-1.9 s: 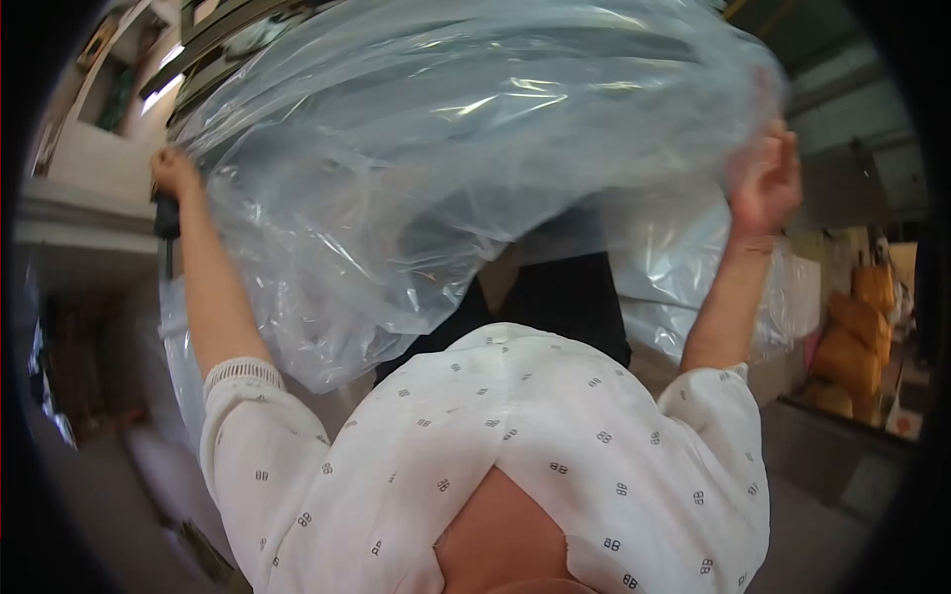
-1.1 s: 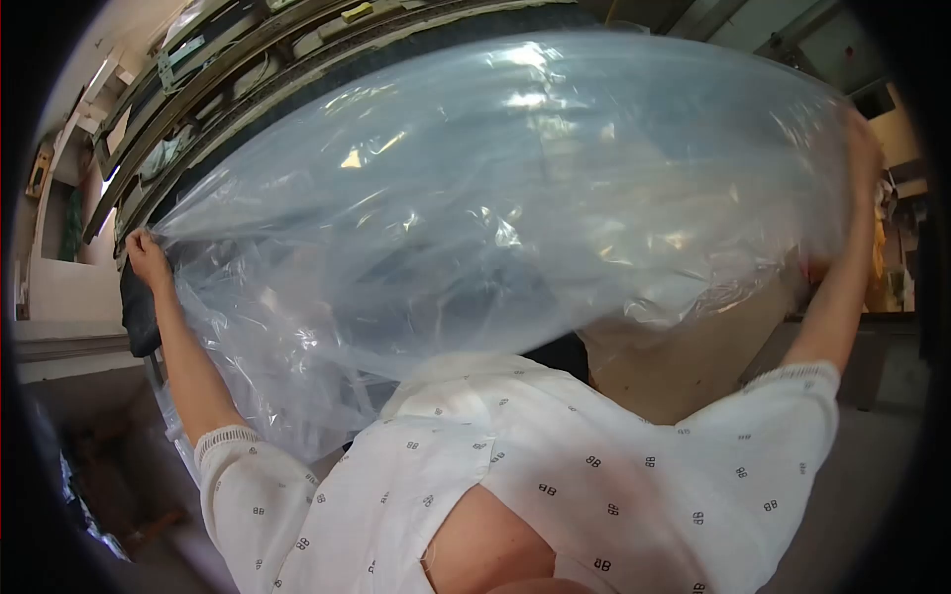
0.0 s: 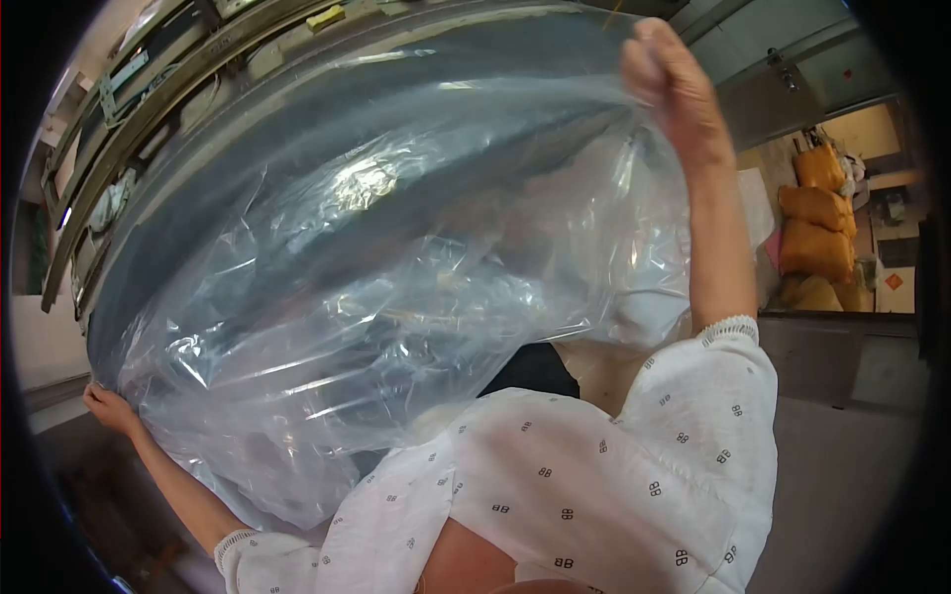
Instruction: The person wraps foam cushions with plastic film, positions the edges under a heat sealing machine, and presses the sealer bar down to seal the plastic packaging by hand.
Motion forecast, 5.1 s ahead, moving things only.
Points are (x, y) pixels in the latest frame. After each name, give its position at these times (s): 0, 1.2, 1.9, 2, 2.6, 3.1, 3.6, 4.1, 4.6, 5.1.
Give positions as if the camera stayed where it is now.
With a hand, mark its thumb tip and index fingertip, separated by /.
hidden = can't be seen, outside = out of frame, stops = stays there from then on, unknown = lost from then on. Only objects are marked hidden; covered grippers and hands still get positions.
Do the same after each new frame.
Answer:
clear plastic bag: (401, 267) (307, 319) (293, 267) (291, 269) (279, 276) (344, 259) (406, 256) (365, 338) (356, 342) (349, 346)
long metal heat sealer bar: (238, 45) (238, 45) (238, 45) (238, 45) (246, 76) (247, 46) stops
left hand: (92, 385)/(92, 384) (76, 361)/(77, 360) (81, 289)/(84, 289) (82, 286)/(86, 292) (67, 332)/(74, 321) (71, 402)/(69, 403) (252, 175)/(243, 175) (157, 313)/(154, 321) (150, 288)/(148, 287) (149, 287)/(146, 290)
right hand: (634, 42)/(626, 56) outside outside outside outside (552, 64)/(562, 65) (530, 54)/(545, 29) (513, 109)/(510, 78) (498, 280)/(494, 281) (474, 270)/(476, 258)

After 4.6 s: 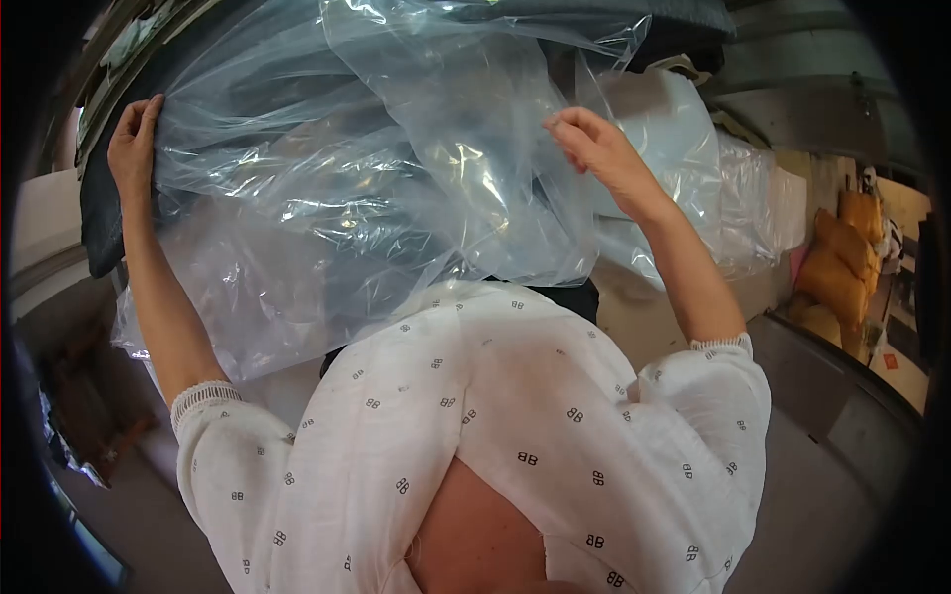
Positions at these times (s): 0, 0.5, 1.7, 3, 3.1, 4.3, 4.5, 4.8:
clear plastic bag: (371, 186) (370, 174) (394, 165) (377, 119) (378, 119) (361, 119) (365, 125) (372, 123)
long metal heat sealer bar: outside outside outside outside outside (123, 19) stops
left hand: (157, 99)/(154, 103) (155, 99)/(151, 106) (127, 236)/(126, 229) (144, 37)/(136, 61) (140, 40)/(133, 63) (248, 259)/(251, 251) (175, 325)/(179, 334) (178, 346)/(181, 354)
right hand: (560, 129)/(551, 135) (539, 105)/(542, 97) outside outside outside outside outside outside

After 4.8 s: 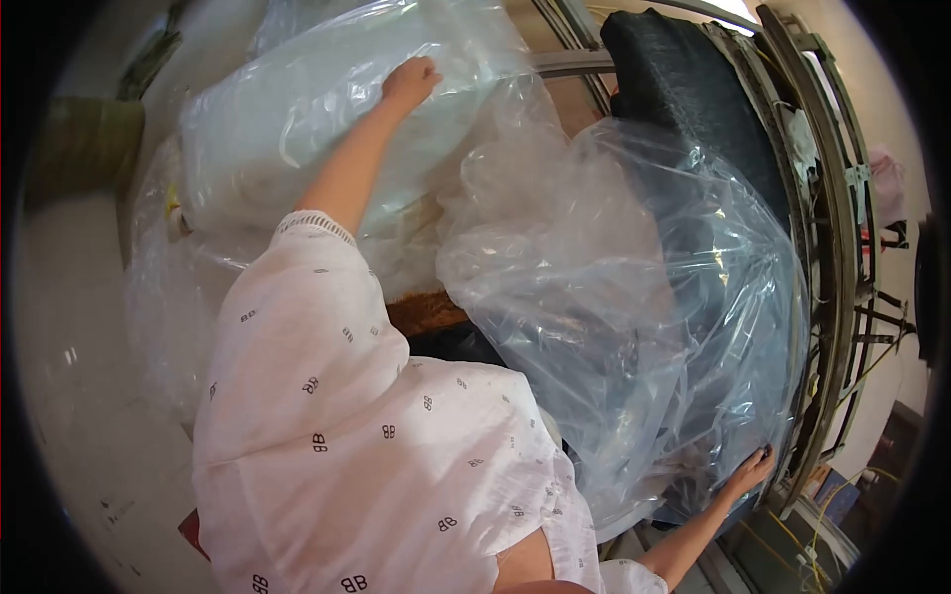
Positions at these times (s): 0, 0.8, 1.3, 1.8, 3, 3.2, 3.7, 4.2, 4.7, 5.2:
clear plastic bag: (632, 319) (707, 306) stops
clear plastic bag: (349, 119) (268, 187) (308, 180) (382, 458) (545, 585) outside outside outside outside (636, 552)
left hand: (444, 78)/(429, 76) (370, 135)/(382, 140) (154, 214)/(158, 206) (411, 69)/(435, 46) outside outside (759, 588)/(766, 581) (733, 586)/(746, 577) (691, 579)/(695, 575) (694, 281)/(695, 272)
right hand: (763, 452)/(771, 446) (692, 199)/(665, 155) (772, 188)/(752, 171) outside outside outside outside outside (668, 583)/(680, 577) (677, 522)/(674, 519)

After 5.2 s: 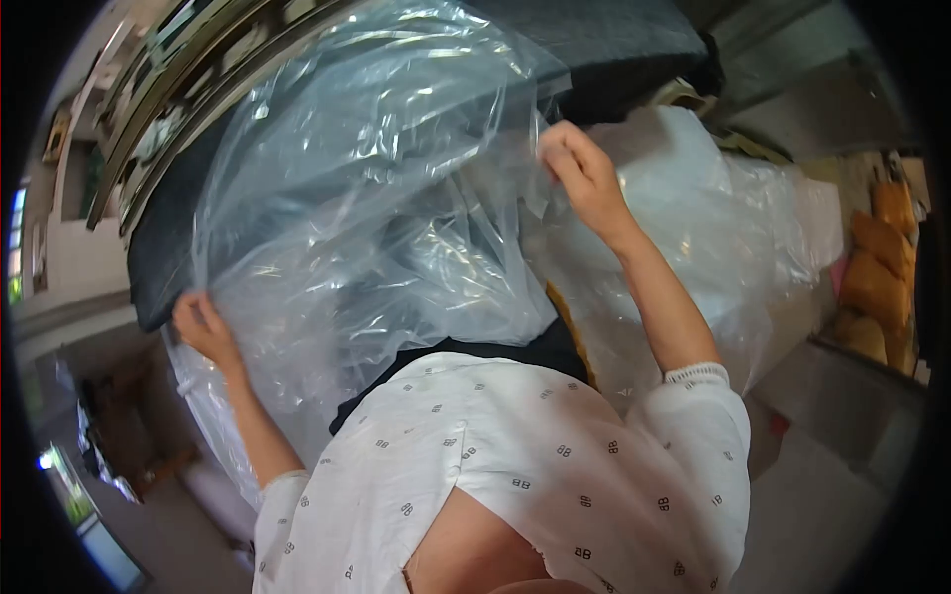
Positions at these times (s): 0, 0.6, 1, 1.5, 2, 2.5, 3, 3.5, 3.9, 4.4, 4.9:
clear plastic bag: (572, 267) (406, 296) (402, 262) (458, 221) (538, 223) (519, 240) (537, 239) (519, 262) (491, 262) (481, 255) (492, 262)
left hand: (213, 294)/(209, 295) (377, 197)/(393, 123) (412, 108)/(402, 98) outside (564, 108)/(561, 98) (543, 102)/(548, 95) (166, 143)/(165, 122) (99, 246)/(100, 241) (113, 225)/(117, 219) (120, 216)/(122, 212) (112, 237)/(117, 234)
right hand: (553, 156)/(548, 164) (537, 376)/(523, 375) (585, 362)/(575, 356) (677, 181)/(673, 188) (619, 100)/(639, 142) (595, 146)/(608, 175) (689, 285)/(693, 287) (694, 297)/(710, 281) (667, 317)/(674, 305) (633, 332)/(642, 316) (687, 321)/(688, 315)

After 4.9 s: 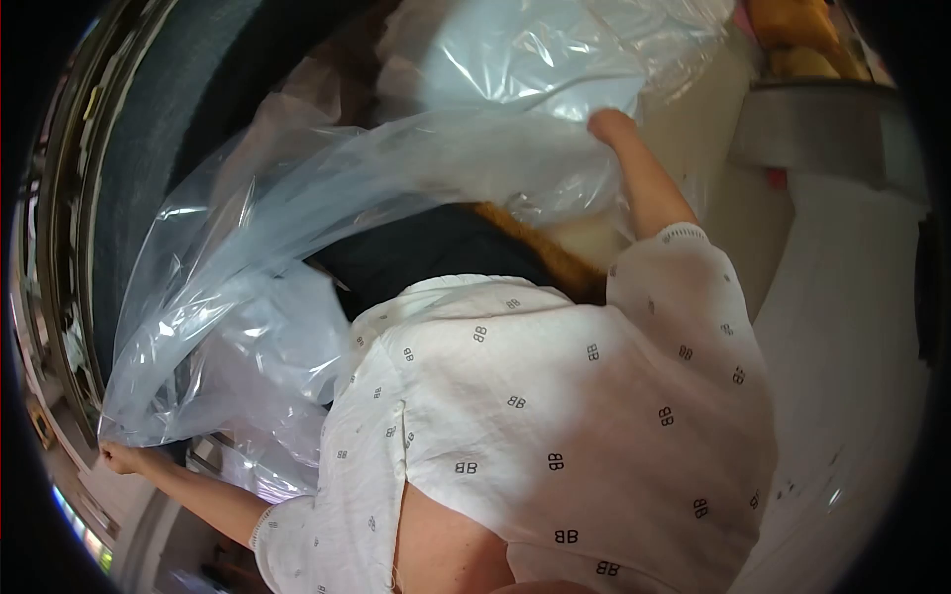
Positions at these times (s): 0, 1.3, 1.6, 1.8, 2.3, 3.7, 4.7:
clear plastic bag: (327, 208) (215, 291) (311, 247) (257, 307) (196, 295) (229, 218) (142, 316)
left hand: (100, 436)/(102, 432) (130, 445)/(134, 445) (128, 450)/(132, 452) (131, 445)/(135, 447) (121, 423)/(121, 423) (151, 472)/(152, 475) (148, 521)/(144, 514)

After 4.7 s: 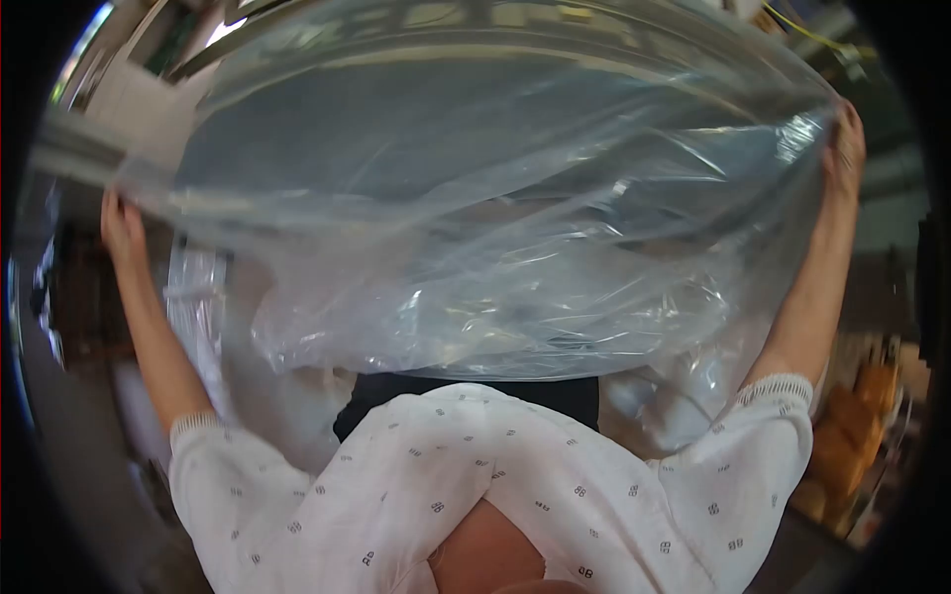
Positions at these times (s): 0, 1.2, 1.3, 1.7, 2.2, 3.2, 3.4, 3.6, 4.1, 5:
clear plastic bag: (483, 223) (490, 188) (493, 185) (503, 179) (537, 217) (400, 228) (396, 228) (405, 229) (505, 231) (614, 276)
long metal heat sealer bar: outside outside outside (500, 4) outside stops
left hand: (117, 188)/(122, 178) (214, 93)/(210, 105) (207, 96)/(206, 106) (191, 107)/(198, 111) (128, 158)/(129, 165) (147, 179)/(152, 175) (144, 181)/(149, 177) (150, 183)/(147, 177) (397, 87)/(392, 84) (704, 170)/(698, 164)
right hand: (828, 99)/(826, 94) (749, 96)/(761, 109) (754, 97)/(764, 111) (764, 95)/(765, 108) (792, 183)/(778, 189) (735, 124)/(734, 131) (731, 121)/(731, 131) (729, 116)/(728, 125) (766, 134)/(762, 141) (747, 250)/(743, 248)

